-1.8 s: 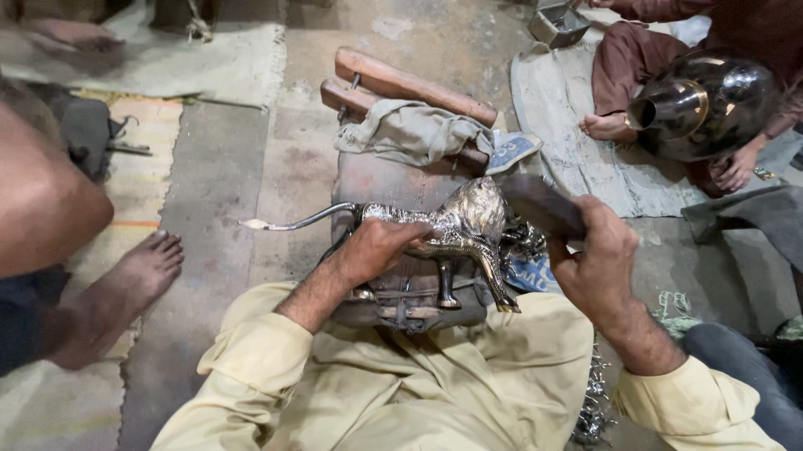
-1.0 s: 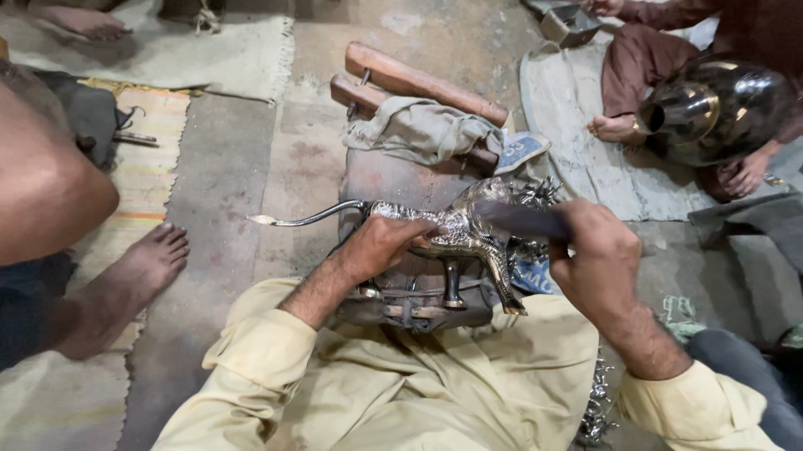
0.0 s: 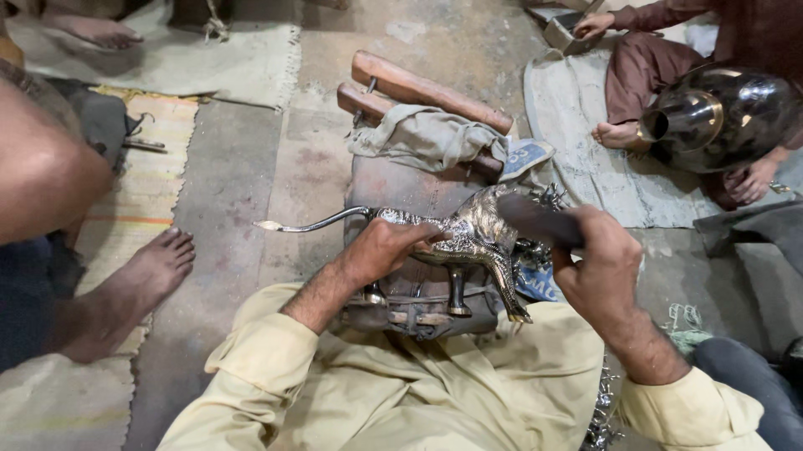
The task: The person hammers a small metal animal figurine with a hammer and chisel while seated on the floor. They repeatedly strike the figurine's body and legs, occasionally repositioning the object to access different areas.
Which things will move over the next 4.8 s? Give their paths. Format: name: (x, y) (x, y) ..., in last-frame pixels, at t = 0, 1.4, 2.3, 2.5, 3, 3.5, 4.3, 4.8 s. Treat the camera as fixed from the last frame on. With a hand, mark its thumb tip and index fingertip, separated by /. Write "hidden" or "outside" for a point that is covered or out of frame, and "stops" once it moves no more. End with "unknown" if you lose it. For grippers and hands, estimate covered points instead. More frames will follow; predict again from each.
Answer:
dark wooden mallet stick: (562, 229) (574, 260) (614, 235) (617, 225) (616, 214) (602, 211) (622, 222) (595, 228)
small metal chisel: (435, 236) (486, 235) (479, 242) (479, 240) (477, 237) (469, 234) (469, 238) (437, 203)
left hand: (409, 249)/(437, 230) (492, 247)/(489, 231) (478, 246)/(492, 221) (479, 245)/(482, 232) (470, 242)/(477, 233) (464, 240)/(476, 226) (458, 243)/(480, 227) (456, 226)/(445, 211)
right hand: (559, 236)/(565, 208) (569, 284)/(581, 259) (615, 244)/(612, 218) (618, 234)/(620, 207) (619, 231)/(620, 201) (608, 227)/(604, 193) (608, 218)/(598, 205) (602, 246)/(604, 221)

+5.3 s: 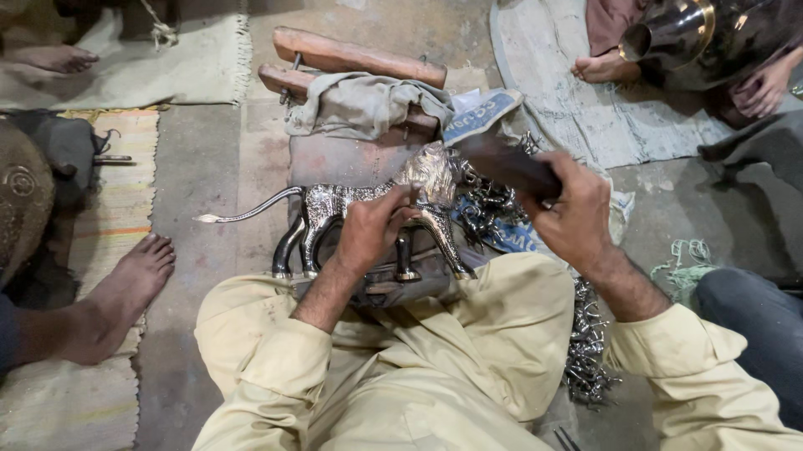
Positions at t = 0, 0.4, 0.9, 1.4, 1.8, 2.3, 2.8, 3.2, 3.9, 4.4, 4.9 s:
dark wooden mallet stick: (533, 174) (528, 183) (520, 179) (525, 185) (523, 182) (518, 180) (533, 187) (521, 195) (520, 199) (514, 199) (511, 196)
left hand: (415, 211)/(413, 188) (409, 214)/(414, 193) (410, 216)/(416, 198) (405, 220)/(416, 196) (401, 223)/(417, 194) (397, 221)/(412, 195) (395, 219)/(414, 195) (402, 217)/(412, 197) (389, 219)/(410, 196) (381, 223)/(404, 201) (381, 223)/(400, 203)
right hand: (521, 187)/(536, 159) (531, 194)/(520, 167) (526, 189)/(527, 163) (533, 195)/(529, 171) (528, 200)/(531, 170) (524, 203)/(526, 172) (516, 198)/(531, 178) (533, 206)/(524, 180) (526, 208)/(516, 183) (522, 210)/(510, 184) (516, 201)/(505, 178)

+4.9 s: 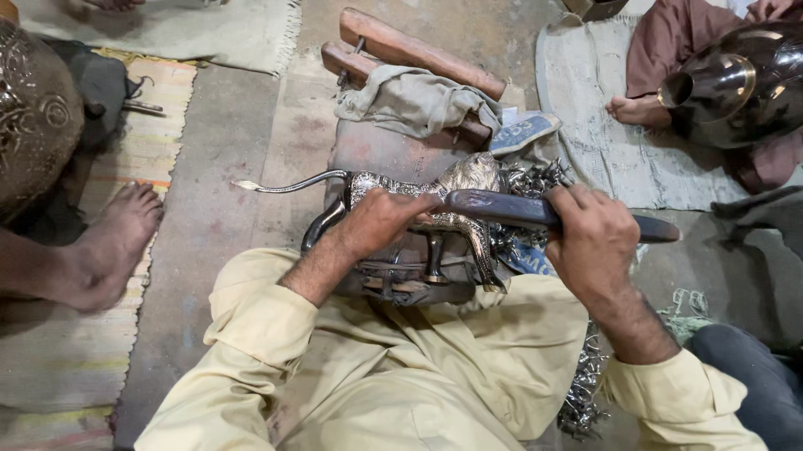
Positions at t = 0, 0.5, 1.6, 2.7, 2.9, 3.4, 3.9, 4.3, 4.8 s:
dark wooden mallet stick: (555, 214) (553, 210) (541, 199) (541, 211) (524, 210) (524, 172) (529, 180) (534, 199) (532, 206)
small metal chisel: (438, 207) (434, 204) (432, 203) (382, 166) (411, 192) (413, 195) (415, 194) (417, 197) (426, 200)
left hand: (415, 218)/(439, 202) (406, 215)/(432, 196) (403, 219)/(430, 195) (391, 194)/(380, 177) (407, 210)/(408, 188) (403, 207)/(411, 186) (399, 212)/(413, 188) (401, 211)/(416, 192) (401, 212)/(425, 192)
right hand: (557, 221)/(553, 196) (554, 220)/(547, 196) (547, 214)/(543, 187) (524, 246)/(531, 226) (509, 246)/(513, 225) (530, 187)/(529, 155) (534, 198)/(536, 168) (536, 214)/(527, 186) (537, 222)/(531, 194)

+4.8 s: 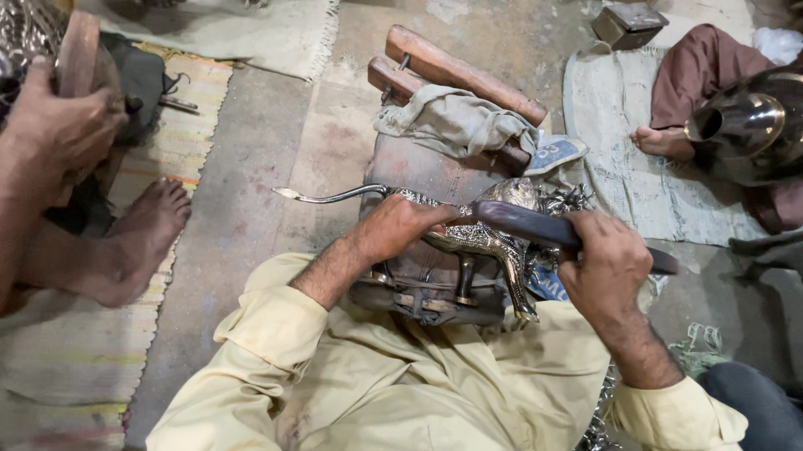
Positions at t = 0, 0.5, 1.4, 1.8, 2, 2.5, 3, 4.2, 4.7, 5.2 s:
dark wooden mallet stick: (567, 234) (565, 247) (596, 334) (598, 329) (595, 325) (584, 329) (581, 335) (577, 292) (541, 248) (543, 221)
small metal chisel: (459, 218) (452, 210) (323, 248) (334, 252) (335, 250) (340, 238) (353, 229) (411, 202) (441, 215) (442, 217)
left hand: (433, 227)/(460, 210) (429, 225)/(455, 205) (341, 268)/(333, 245) (350, 271)/(343, 248) (352, 270)/(344, 245) (361, 259)/(350, 237) (370, 248)/(361, 224) (417, 234)/(411, 210) (436, 234)/(435, 212) (429, 232)/(442, 216)
right hand: (570, 250)/(568, 223) (568, 264)/(573, 234) (572, 328)/(576, 331) (573, 325)/(575, 331) (569, 323)/(572, 325) (561, 331)/(563, 333) (557, 334)/(558, 338) (562, 307)/(554, 286) (534, 269)/(552, 244) (550, 238)/(546, 203)

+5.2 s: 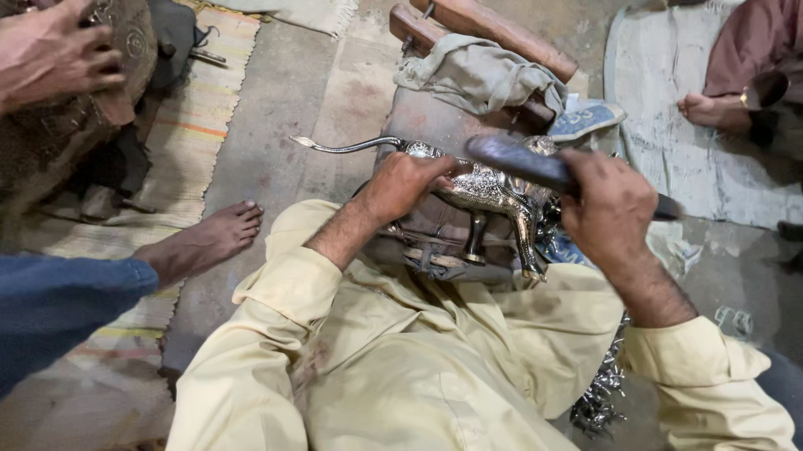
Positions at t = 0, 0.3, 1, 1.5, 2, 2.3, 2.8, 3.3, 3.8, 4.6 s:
dark wooden mallet stick: (558, 174) (563, 168) (562, 172) (569, 193) (568, 190) (569, 174) (570, 193) (567, 187) (556, 179) (566, 185)
left hand: (441, 184)/(454, 168) (448, 185)/(451, 165) (445, 186)/(450, 167) (444, 185)/(449, 169) (441, 186)/(450, 168) (438, 186)/(449, 169) (440, 185)/(449, 165) (436, 184)/(447, 165) (434, 181)/(447, 162) (423, 185)/(445, 161)
right hand: (566, 193)/(563, 153) (572, 199)/(571, 161) (571, 204)/(574, 170) (567, 204)/(573, 168) (570, 206)/(571, 169) (568, 203)/(574, 168) (566, 204)/(574, 172) (565, 200)/(566, 167) stops

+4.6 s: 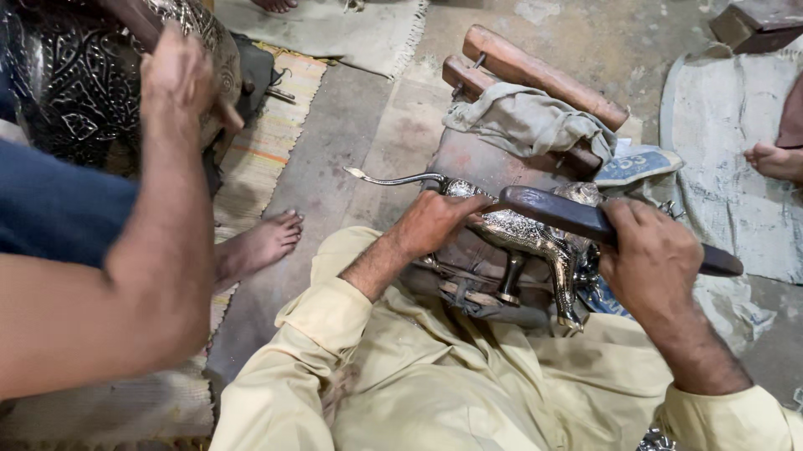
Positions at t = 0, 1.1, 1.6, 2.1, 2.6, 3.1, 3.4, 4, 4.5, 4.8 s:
dark wooden mallet stick: (612, 227) (663, 374) (652, 353) (656, 352) (657, 352) (656, 369) (669, 320) (593, 218) (604, 226) (599, 211)
small metal chisel: (491, 205) (446, 205) (446, 199) (430, 196) (393, 211) (405, 203) (450, 203) (475, 214) (470, 214) (469, 209)
left hand: (466, 219)/(488, 198) (460, 228)/(458, 211) (460, 218)/(455, 202) (448, 208)/(443, 195) (409, 223)/(402, 207) (422, 225)/(416, 201) (457, 225)/(454, 202) (454, 231)/(477, 208) (457, 229)/(473, 206) (462, 226)/(469, 207)
right hand: (608, 238)/(611, 203) (633, 371)/(634, 377) (624, 350)/(625, 354) (628, 351)/(628, 352) (629, 353)/(630, 356) (646, 355)/(636, 345) (648, 329)/(643, 305) (597, 243)/(596, 205) (602, 235)/(595, 199) (600, 228)/(592, 195)

